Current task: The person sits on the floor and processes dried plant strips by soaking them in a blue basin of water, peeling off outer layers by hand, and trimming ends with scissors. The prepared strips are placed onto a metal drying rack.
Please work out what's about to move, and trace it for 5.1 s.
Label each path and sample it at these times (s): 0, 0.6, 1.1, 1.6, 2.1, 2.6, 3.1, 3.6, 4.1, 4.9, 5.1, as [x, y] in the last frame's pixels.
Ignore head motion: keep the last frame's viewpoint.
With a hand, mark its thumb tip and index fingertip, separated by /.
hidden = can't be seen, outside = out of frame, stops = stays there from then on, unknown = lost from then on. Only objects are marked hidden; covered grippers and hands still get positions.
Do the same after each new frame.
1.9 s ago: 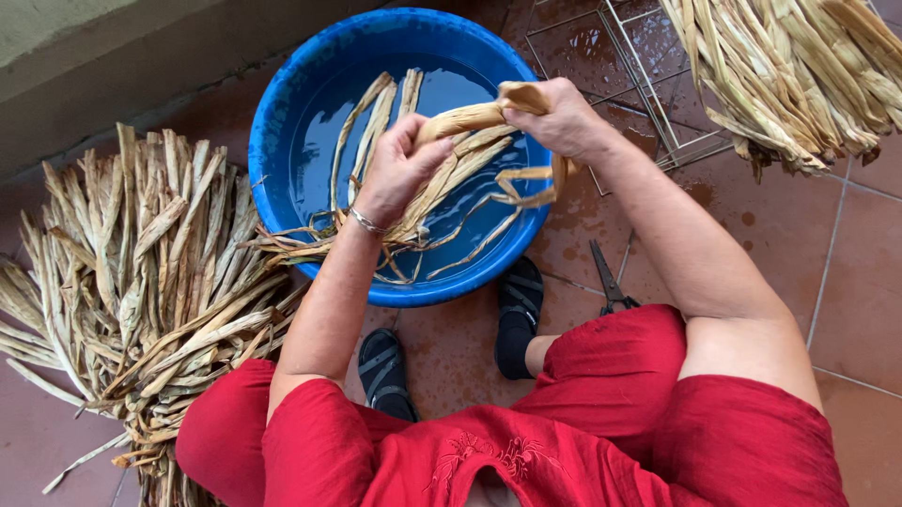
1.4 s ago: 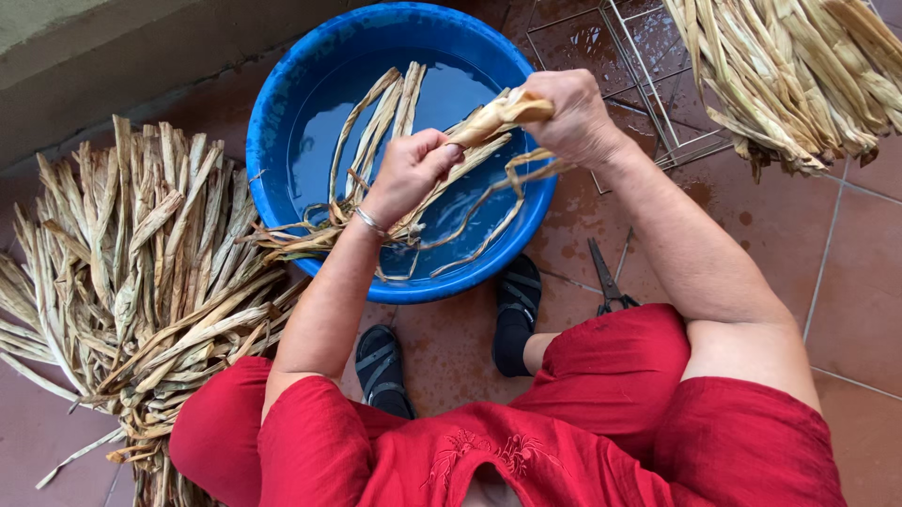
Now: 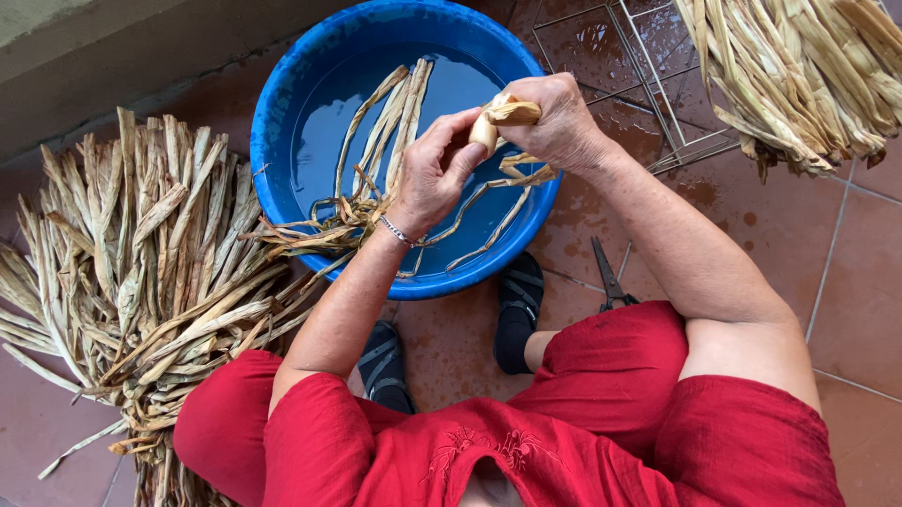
bunch of tan plant strips: [500, 120] [494, 119] [511, 126] [512, 126] [501, 130] [510, 129] [502, 135] [496, 143] [546, 149] [550, 132] [545, 136]
left hand: [482, 146]/[482, 114] [464, 126]/[466, 124] [445, 150]/[444, 133] [443, 146]/[442, 127] [445, 152]/[447, 159] [445, 130]/[441, 121] [473, 146]/[475, 115] [476, 138]/[475, 132] [435, 118]/[438, 104] [455, 213]/[456, 214] [454, 227]/[458, 213]
right hand: [492, 118]/[496, 114] [481, 126]/[482, 124] [514, 96]/[506, 70] [513, 133]/[504, 125] [503, 127]/[504, 117] [497, 137]/[497, 132] [498, 137]/[496, 127] [481, 143]/[483, 137] [535, 79]/[517, 120] [585, 46]/[576, 40] [577, 46]/[571, 46]

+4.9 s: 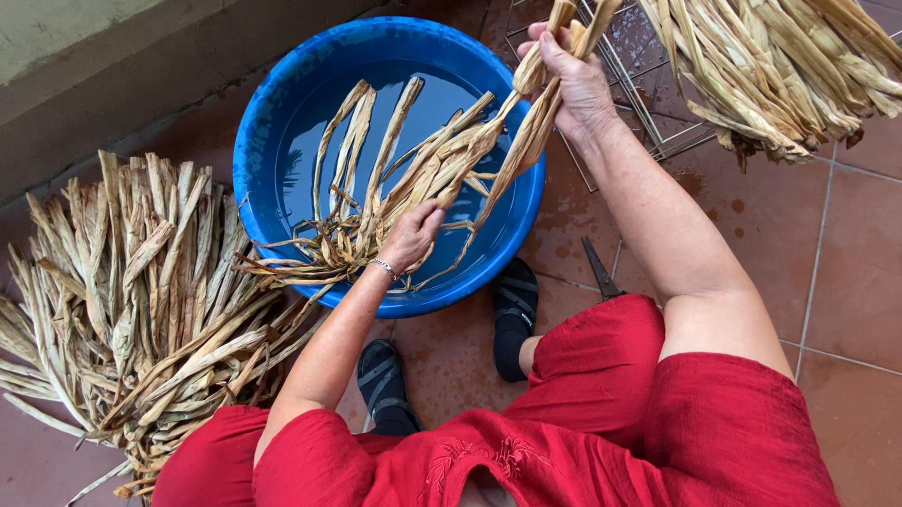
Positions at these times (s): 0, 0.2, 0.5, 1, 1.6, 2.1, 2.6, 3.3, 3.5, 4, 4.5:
bunch of tan plant strips: [524, 127] [520, 131] [490, 132] [467, 155] [488, 139] [475, 150] [450, 221] [478, 166] [479, 159] [492, 133] [497, 156]
left hand: [439, 215]/[441, 216] [440, 229]/[443, 214] [478, 164]/[444, 105] [458, 127]/[459, 120] [499, 182]/[496, 172] [445, 198]/[430, 190] [424, 235]/[423, 234] [489, 162]/[484, 175] [483, 159]/[479, 171] [480, 183]/[474, 183] [427, 250]/[415, 223]
right hand: [548, 38]/[540, 33] [540, 39]/[534, 39] [481, 67]/[461, 72] [457, 103]/[432, 110] [489, 34]/[484, 55] [512, 59]/[503, 76] [462, 174]/[470, 171] [501, 89]/[490, 114] [497, 91]/[492, 116] unknown

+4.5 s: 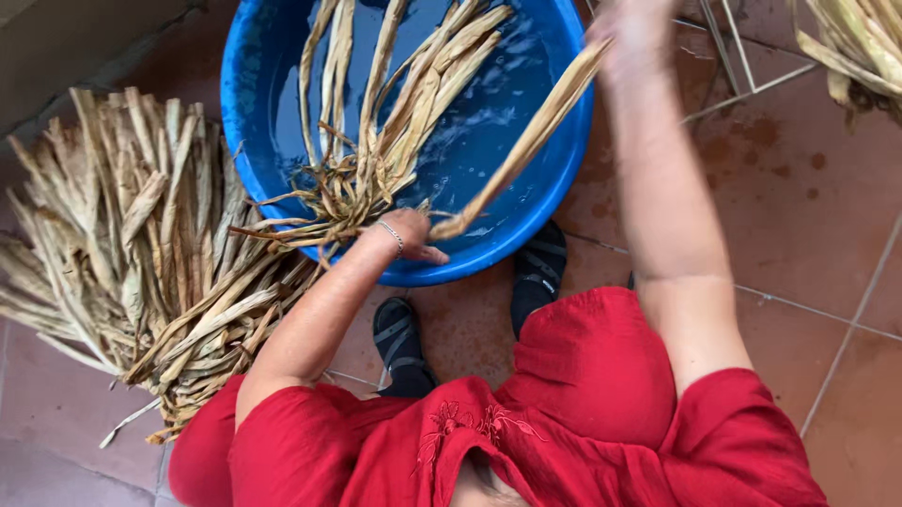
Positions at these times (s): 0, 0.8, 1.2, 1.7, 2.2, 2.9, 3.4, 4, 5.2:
bunch of tan plant strips: [533, 138] [503, 170] [508, 163] [548, 107] [539, 118] [496, 187] [499, 186] [505, 182] [571, 115]
left hand: [453, 248]/[438, 214] [489, 125]/[494, 128] [513, 103]/[507, 111] [529, 142]/[521, 145] [444, 203]/[444, 215] [441, 143]/[430, 134] [445, 210]/[445, 204] [485, 139]/[489, 138] [482, 218]/[480, 226]
right hand: outside [514, 80]/[505, 73] [515, 78]/[506, 81] [607, 8]/[594, 19] outside [494, 125]/[494, 120] [497, 103]/[495, 103] [493, 119]/[482, 113] outside

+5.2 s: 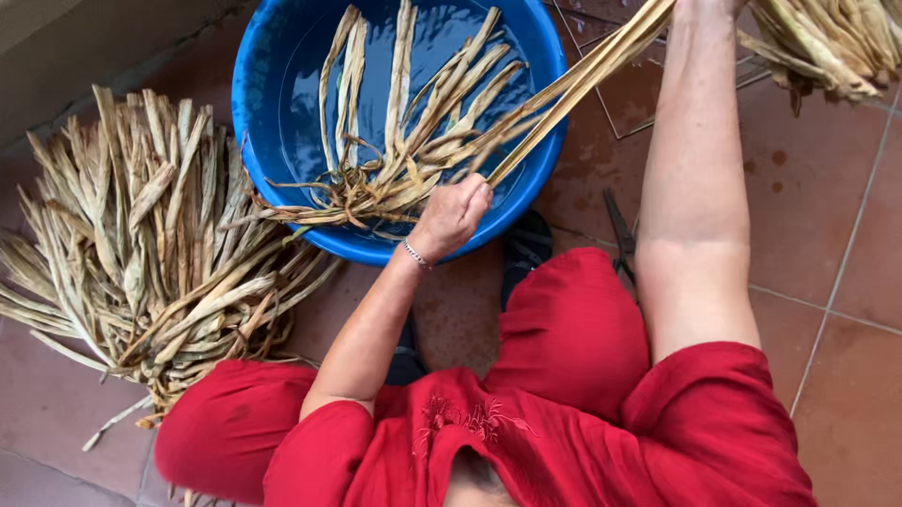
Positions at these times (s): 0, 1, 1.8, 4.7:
bunch of tan plant strips: [564, 101] [503, 197] [524, 156] [514, 113]
left hand: [480, 191]/[478, 201] [468, 130]/[466, 131] [479, 122]/[478, 119] [365, 180]/[362, 186]
right hand: [597, 1]/[598, 2] [492, 139]/[498, 130] [507, 90]/[512, 85] [529, 24]/[543, 34]

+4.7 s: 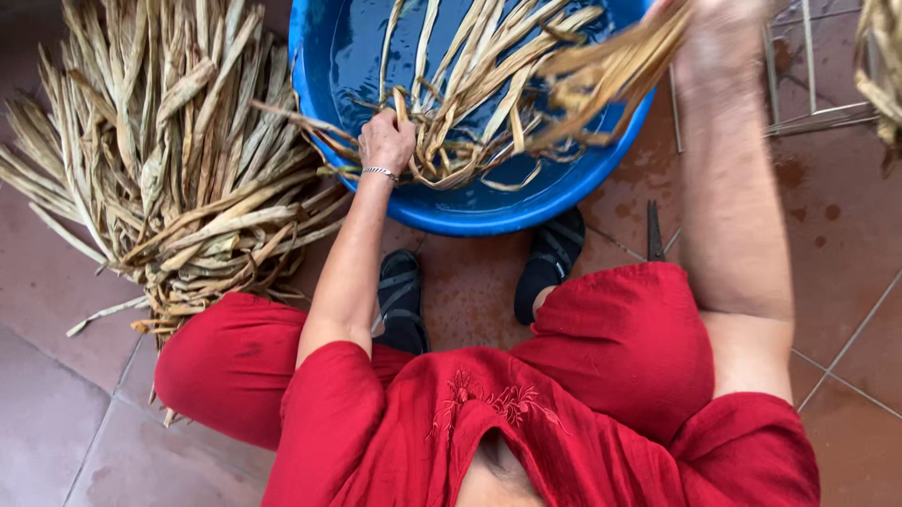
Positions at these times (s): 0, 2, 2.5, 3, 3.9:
bunch of tan plant strips: [606, 73] [672, 59] [680, 60] [689, 61] [609, 89]
left hand: [409, 116]/[403, 123] [475, 163]/[478, 163] [401, 153]/[401, 147] [519, 71]/[512, 66] [501, 77]/[511, 39]

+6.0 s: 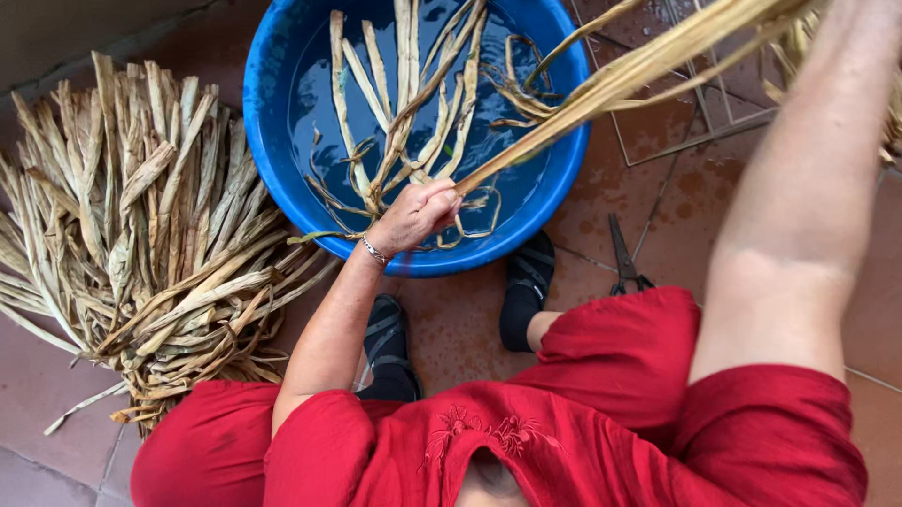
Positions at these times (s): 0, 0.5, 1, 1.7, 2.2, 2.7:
bunch of tan plant strips: [620, 82] [623, 75] [592, 97] [527, 127] [509, 104] [489, 121]
single tan plant strip: [469, 92] [469, 92] [461, 104] [426, 85] [468, 115] [444, 104]
left hand: [453, 193]/[449, 214] [397, 184]/[403, 193] [463, 161]/[459, 146] [427, 75]/[432, 47] [430, 167]/[443, 151] [457, 57]/[468, 58]

